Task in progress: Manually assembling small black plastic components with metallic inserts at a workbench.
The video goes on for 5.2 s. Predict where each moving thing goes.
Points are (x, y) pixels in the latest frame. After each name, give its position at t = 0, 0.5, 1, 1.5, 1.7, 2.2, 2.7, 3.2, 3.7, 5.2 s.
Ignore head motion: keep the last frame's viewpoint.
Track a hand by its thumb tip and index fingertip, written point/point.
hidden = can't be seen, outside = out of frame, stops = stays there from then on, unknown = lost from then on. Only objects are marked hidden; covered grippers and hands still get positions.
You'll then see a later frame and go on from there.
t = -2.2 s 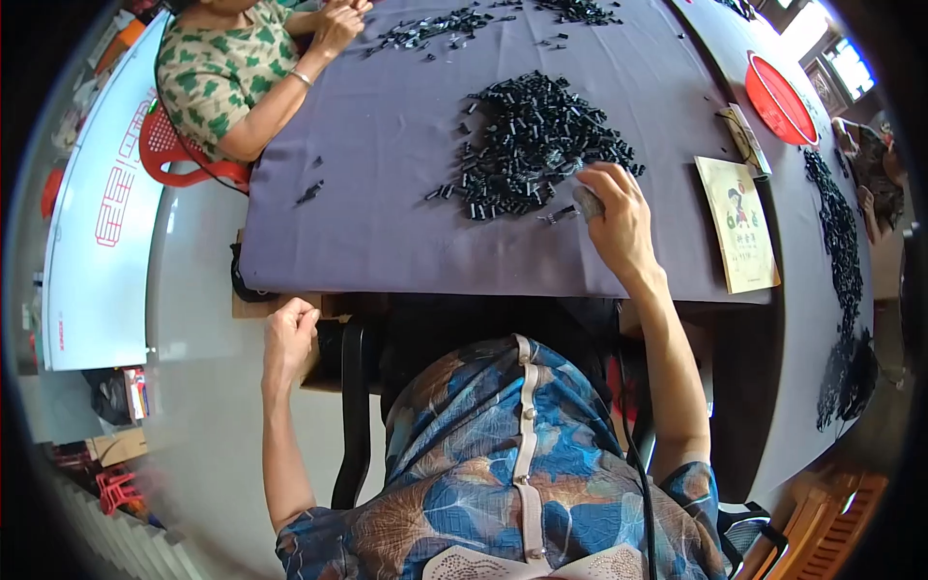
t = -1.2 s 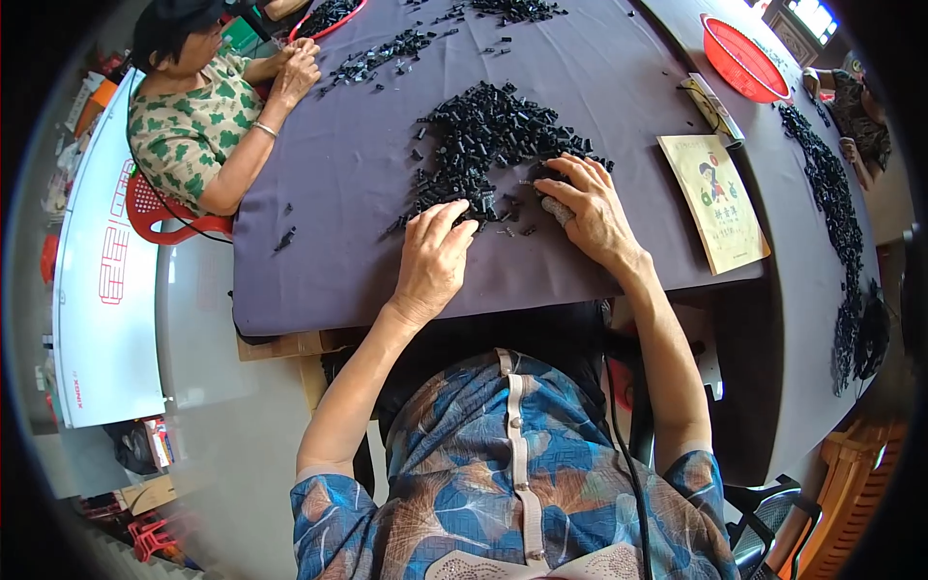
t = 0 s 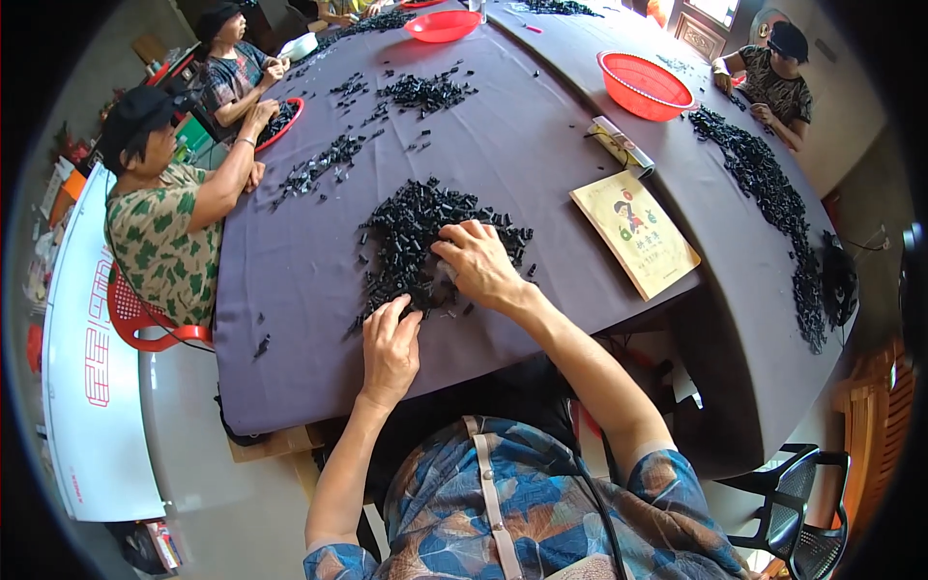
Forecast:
right hand: (458, 267)/(436, 248) (449, 266)/(432, 248) (485, 276)/(473, 256) (494, 279)/(475, 256) (498, 268)/(480, 249) (516, 265)/(493, 243) (512, 255)/(488, 241) (482, 269)/(473, 262) (487, 281)/(474, 274) (456, 264)/(456, 256)

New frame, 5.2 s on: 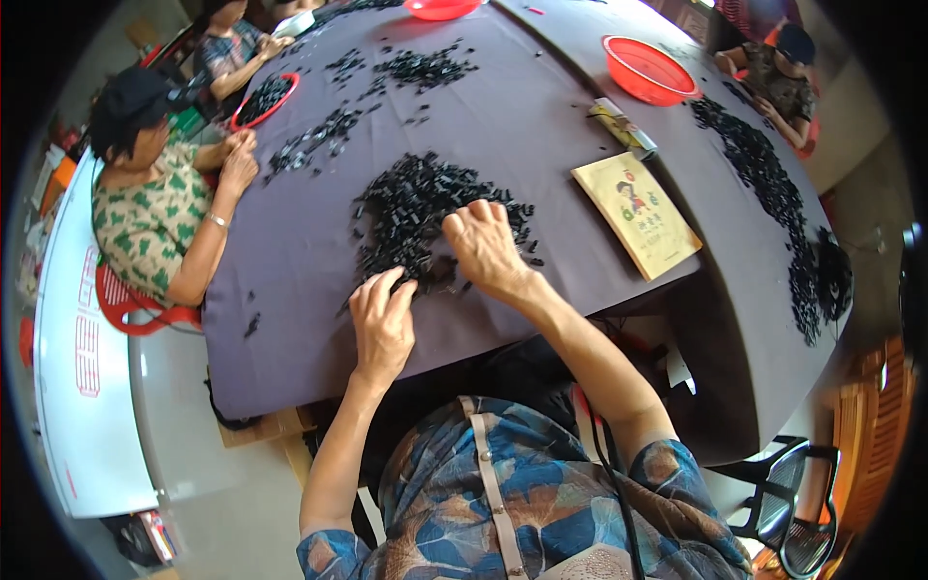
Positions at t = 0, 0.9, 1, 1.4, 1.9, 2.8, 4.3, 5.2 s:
left hand: (404, 299)/(413, 283) (428, 270)/(431, 263) (428, 267)/(430, 263) (430, 255)/(427, 258) (416, 247)/(419, 254) (429, 233)/(424, 228) (416, 275)/(417, 268) (407, 289)/(408, 281)
right hand: (454, 240)/(454, 232) (446, 265)/(445, 255) (450, 263)/(445, 252) (444, 267)/(446, 261) (431, 266)/(436, 262) (508, 243)/(489, 224) (452, 287)/(438, 274) (483, 248)/(477, 236)

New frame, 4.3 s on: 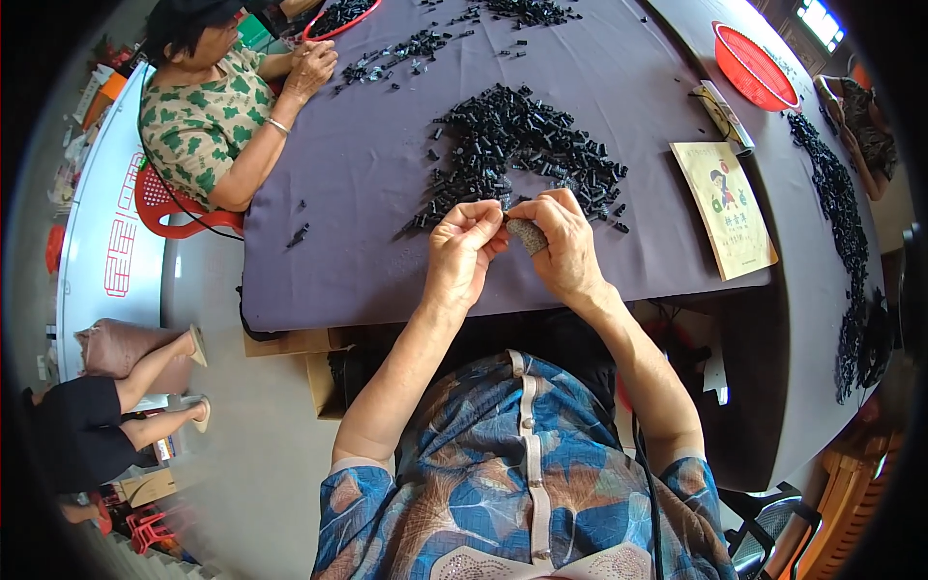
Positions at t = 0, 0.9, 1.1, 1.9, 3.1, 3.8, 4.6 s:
small black plastic sleeve: (503, 216) (491, 228) (482, 229) (496, 223) stops
left hand: (491, 211)/(493, 203) (478, 224)/(481, 216) (470, 226)/(474, 213) (484, 218)/(489, 207) stops
right hand: (528, 231)/(517, 214) (568, 199)/(564, 184) (582, 201)/(565, 183) (568, 192)/(535, 157) (566, 174)/(544, 150) (570, 191)/(543, 167) (542, 188)/(516, 178)

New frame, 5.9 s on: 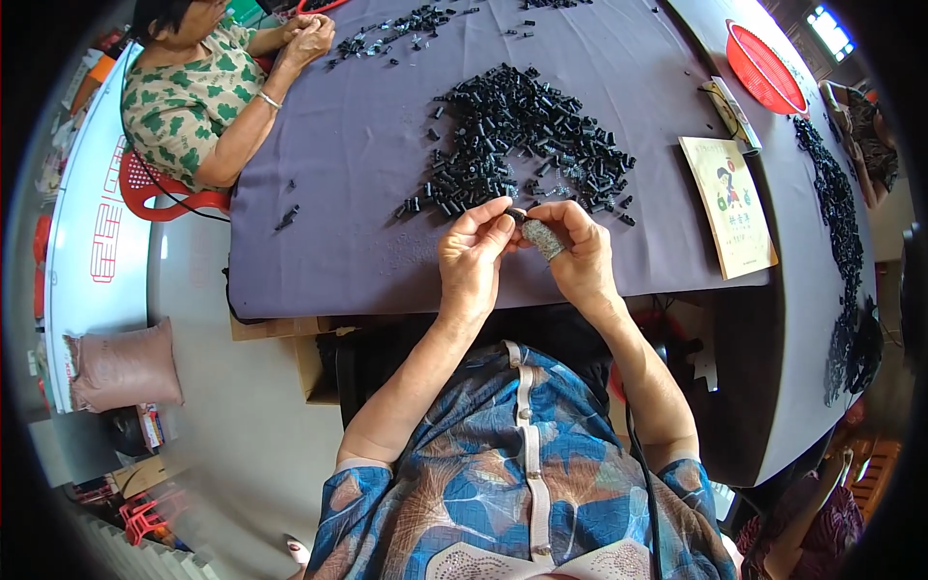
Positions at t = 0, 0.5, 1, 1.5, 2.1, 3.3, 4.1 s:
small black plastic sleeve: (512, 213) (512, 218) (509, 218) (523, 236) (524, 237) (521, 241) hidden
small black plastic plug: (522, 217) (519, 223) (513, 225) (525, 247) (526, 246) (522, 250) hidden
left hand: (505, 217)/(507, 199) (503, 219)/(501, 204) (497, 216)/(497, 196) (512, 231)/(508, 199) (514, 235)/(512, 208) (508, 239)/(509, 207) (311, 353)/(313, 351)
right hand: (532, 233)/(534, 217) (537, 238)/(527, 222) (516, 243)/(524, 223) (505, 265)/(513, 227) (506, 260)/(518, 233) (501, 260)/(508, 235) (544, 220)/(536, 208)

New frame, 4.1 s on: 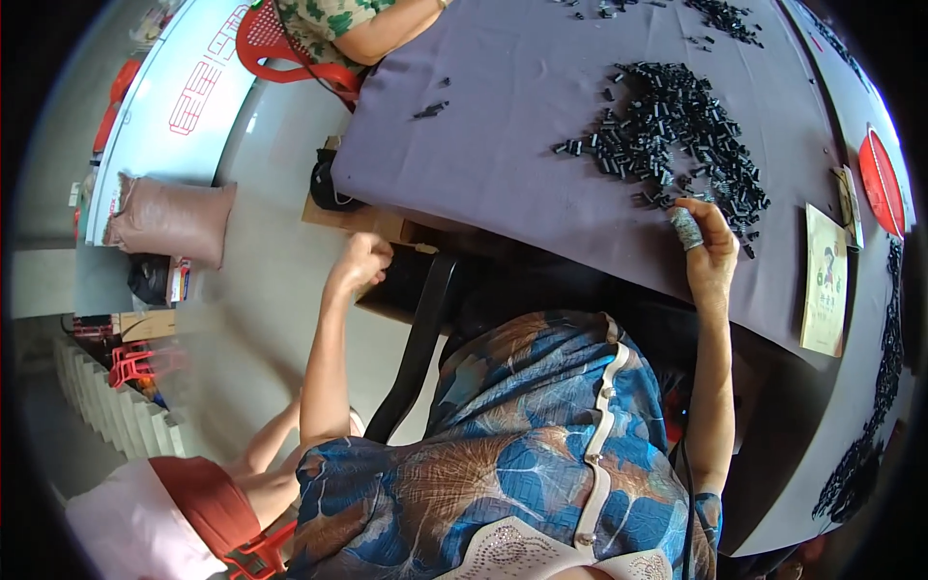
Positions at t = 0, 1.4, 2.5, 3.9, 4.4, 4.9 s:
small black plastic sleeve: hidden hidden hidden (673, 194) (655, 211) (634, 192)
left hand: (387, 257)/(390, 256) (644, 200)/(645, 191) (642, 200)/(650, 187) (670, 185)/(674, 177) (647, 202)/(651, 196) (623, 181)/(630, 176)
right hand: (678, 217)/(676, 203) (676, 227)/(679, 215) (662, 220)/(661, 207) (683, 225)/(693, 206) (664, 228)/(674, 214) (718, 217)/(723, 201)

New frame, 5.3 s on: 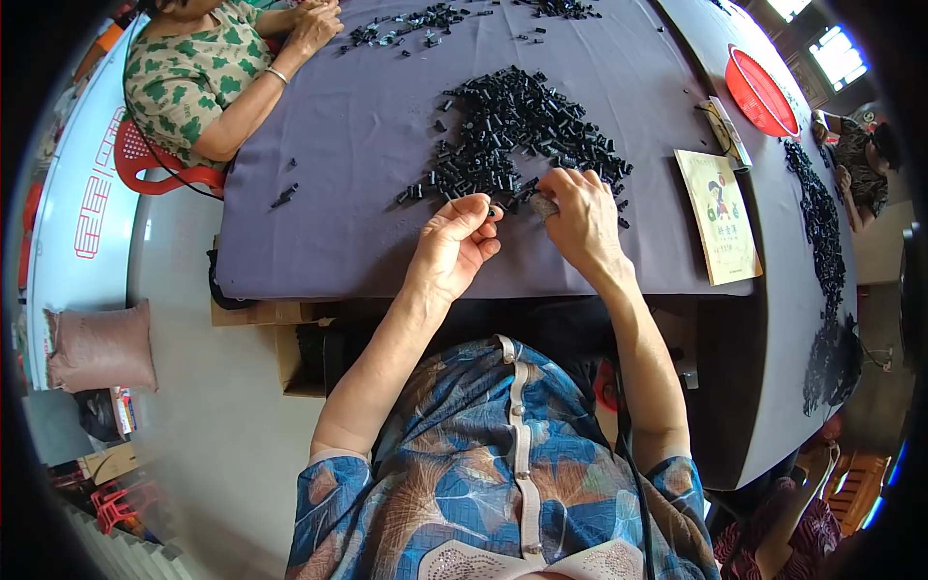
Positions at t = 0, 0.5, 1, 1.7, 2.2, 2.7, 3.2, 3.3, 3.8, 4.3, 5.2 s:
small black plastic sleeve: (492, 212) (496, 212) (518, 219) (521, 222) (521, 224) (515, 223) (520, 233) (526, 239) (527, 247) (523, 253) (470, 239)
small black plastic plug: hidden (530, 186) (528, 226) (528, 229) (527, 232) (522, 231) (525, 249) (528, 254) (526, 260) (523, 262) hidden
left hand: (478, 205)/(481, 198) (482, 206)/(484, 200) (504, 214)/(505, 202) (510, 222)/(510, 203) (514, 225)/(513, 210) (512, 225)/(513, 208) (513, 235)/(510, 205) (518, 240)/(516, 209) (516, 246)/(516, 216) (511, 251)/(511, 222) (468, 218)/(483, 211)
right hand: (553, 203)/(546, 189) (572, 216)/(549, 178) (534, 248)/(540, 228) (533, 246)/(540, 229) (534, 243)/(535, 231) (523, 244)/(530, 234) (517, 262)/(526, 221) (515, 264)/(522, 231) (514, 271)/(526, 241) (510, 274)/(523, 245) (599, 225)/(586, 203)

